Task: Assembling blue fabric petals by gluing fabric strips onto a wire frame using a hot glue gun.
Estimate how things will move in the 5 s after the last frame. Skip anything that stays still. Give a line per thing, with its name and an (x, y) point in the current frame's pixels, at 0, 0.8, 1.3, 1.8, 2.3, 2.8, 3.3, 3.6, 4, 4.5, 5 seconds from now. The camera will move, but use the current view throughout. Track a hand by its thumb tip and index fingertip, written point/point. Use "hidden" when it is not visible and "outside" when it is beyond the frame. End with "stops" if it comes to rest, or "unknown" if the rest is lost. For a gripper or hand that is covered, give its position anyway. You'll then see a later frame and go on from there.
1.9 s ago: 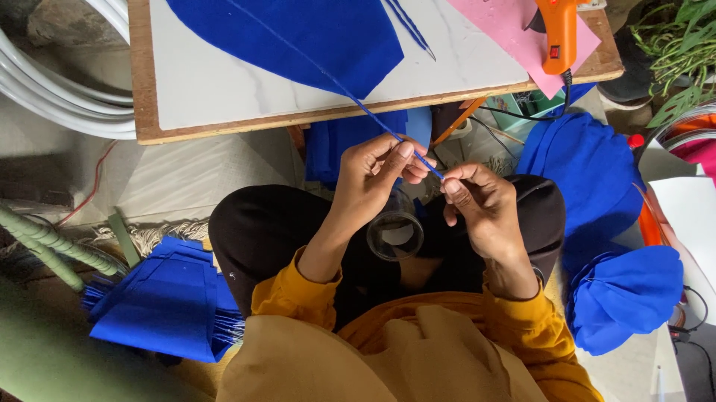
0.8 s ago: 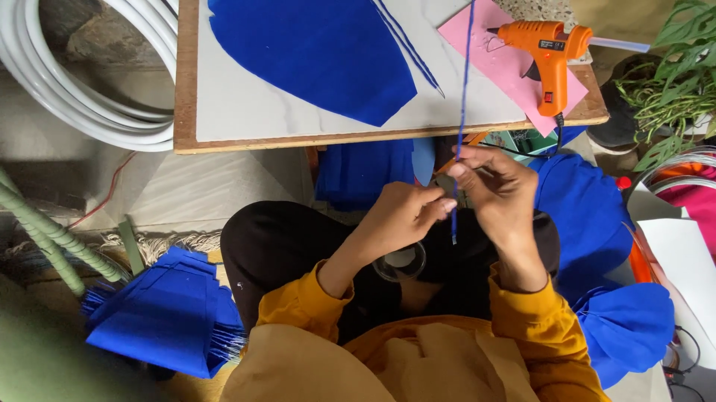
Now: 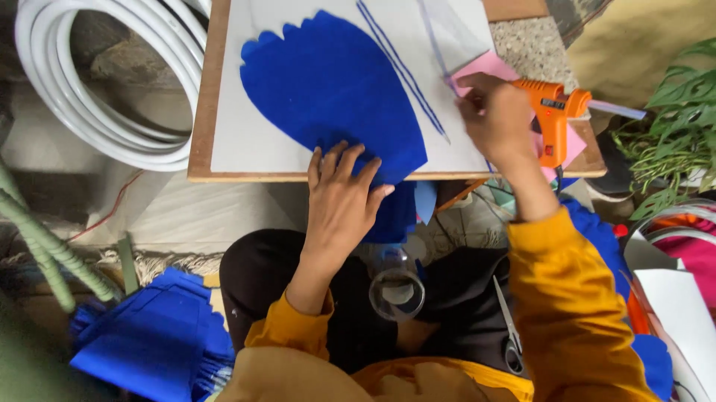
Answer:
blue fabric petal: (333, 95) (337, 101) (347, 117) stops
blue fabric-wrapped wire: (447, 76) (416, 85) (416, 85) (416, 85) (416, 85) (416, 85) (416, 85) (438, 107) (464, 93) (346, 138) (265, 135)
orange hot glue gun: (550, 108) (550, 108) (537, 125) (546, 113) (573, 109) (630, 122) (626, 193) (635, 241) (619, 249) (631, 210) (373, 51)
left hand: (391, 185)/(375, 162) (348, 160)/(329, 145) (337, 153)/(321, 139) (337, 157)/(319, 143) (335, 158)/(320, 145) (335, 159)/(321, 145) (407, 95)/(420, 100) (409, 105)/(422, 110) (439, 92)/(457, 95) (347, 155)/(354, 152) (295, 154)/(291, 131)
right hand: (466, 104)/(460, 81) (570, 164)/(595, 134) (559, 147)/(574, 132) (570, 107)/(662, 89) (558, 128)/(555, 122) (610, 148)/(597, 130) (602, 213)/(598, 189) (615, 257)/(617, 227) (599, 266)/(597, 240) (603, 231)/(612, 189) (361, 73)/(364, 85)

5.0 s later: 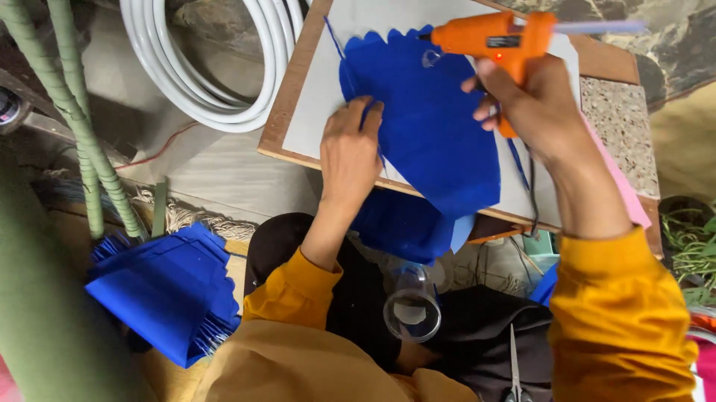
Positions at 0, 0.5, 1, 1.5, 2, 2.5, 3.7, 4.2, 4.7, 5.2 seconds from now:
blue fabric-wrapped wire: (357, 98) (348, 82) (350, 84) (348, 86) (347, 85) (348, 85) (379, 109) (452, 133) (597, 61) (430, 90)
orange hot glue gun: (500, 45) (423, 37) (419, 38) (419, 37) (423, 37) (501, 19) (646, 163) stops
left hand: (370, 127)/(375, 102) (373, 123)/(376, 100) (374, 126)/(379, 102) (376, 124)/(379, 102) (376, 124)/(378, 103) (376, 124)/(378, 103) (409, 129)/(418, 116) (482, 174)/(488, 172) (447, 154)/(462, 130) (398, 109)/(374, 83)
right hand: (481, 65)/(474, 78) (411, 57)/(415, 74) (409, 56)/(417, 58) (409, 57)/(419, 61) (414, 56)/(423, 56) (493, 38)/(474, 30) (631, 193)/(652, 172) (604, 222)/(601, 190) (581, 76)/(571, 70) (450, 111)/(435, 85)

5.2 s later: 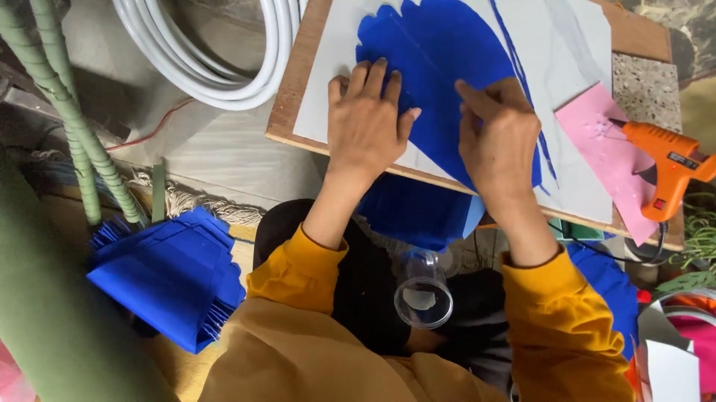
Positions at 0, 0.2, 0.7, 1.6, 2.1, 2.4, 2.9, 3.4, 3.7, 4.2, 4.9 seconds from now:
blue fabric petal: (445, 84) (445, 84) (445, 84) (445, 84) (445, 84) (454, 87) (478, 101) (478, 100) (479, 103) (479, 97) (464, 98)
blue fabric-wrapped wire: (456, 92) (452, 100) (453, 107) (447, 112) (453, 123) (454, 125) (457, 120) (464, 120) (465, 121) (462, 118) (422, 113)
left hand: (415, 105)/(389, 75) (407, 106)/(391, 75) (405, 108)/(393, 68) (406, 114)/(400, 64) (407, 110)/(395, 53) (405, 100)/(395, 46) (404, 81)/(412, 35) (429, 73)/(423, 23) (430, 71)/(418, 29) (437, 69)/(419, 23) (437, 102)/(437, 25)
right hand: (475, 111)/(459, 82) (466, 118)/(451, 92) (463, 127)/(449, 95) (465, 122)/(440, 98) (460, 124)/(441, 102) (494, 144)/(491, 107) (517, 247)/(526, 225) (531, 236)/(532, 223) (520, 222)/(525, 215) (518, 226)/(522, 217) (704, 275)/outside

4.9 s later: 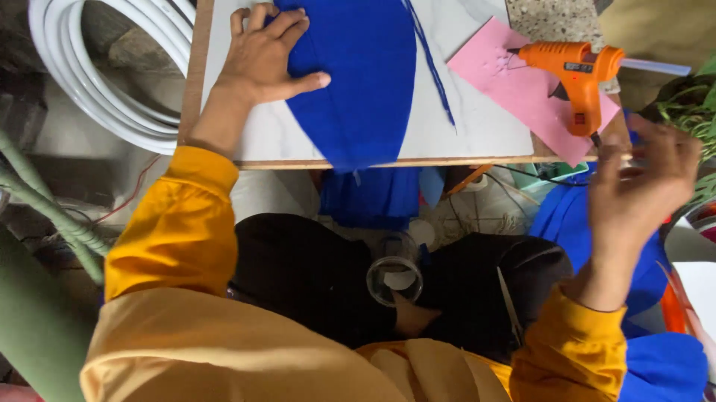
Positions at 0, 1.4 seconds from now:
left hand: (329, 80)/(304, 17) (302, 43)/(305, 6)
right hand: (620, 142)/(631, 125) (571, 100)/(588, 92)

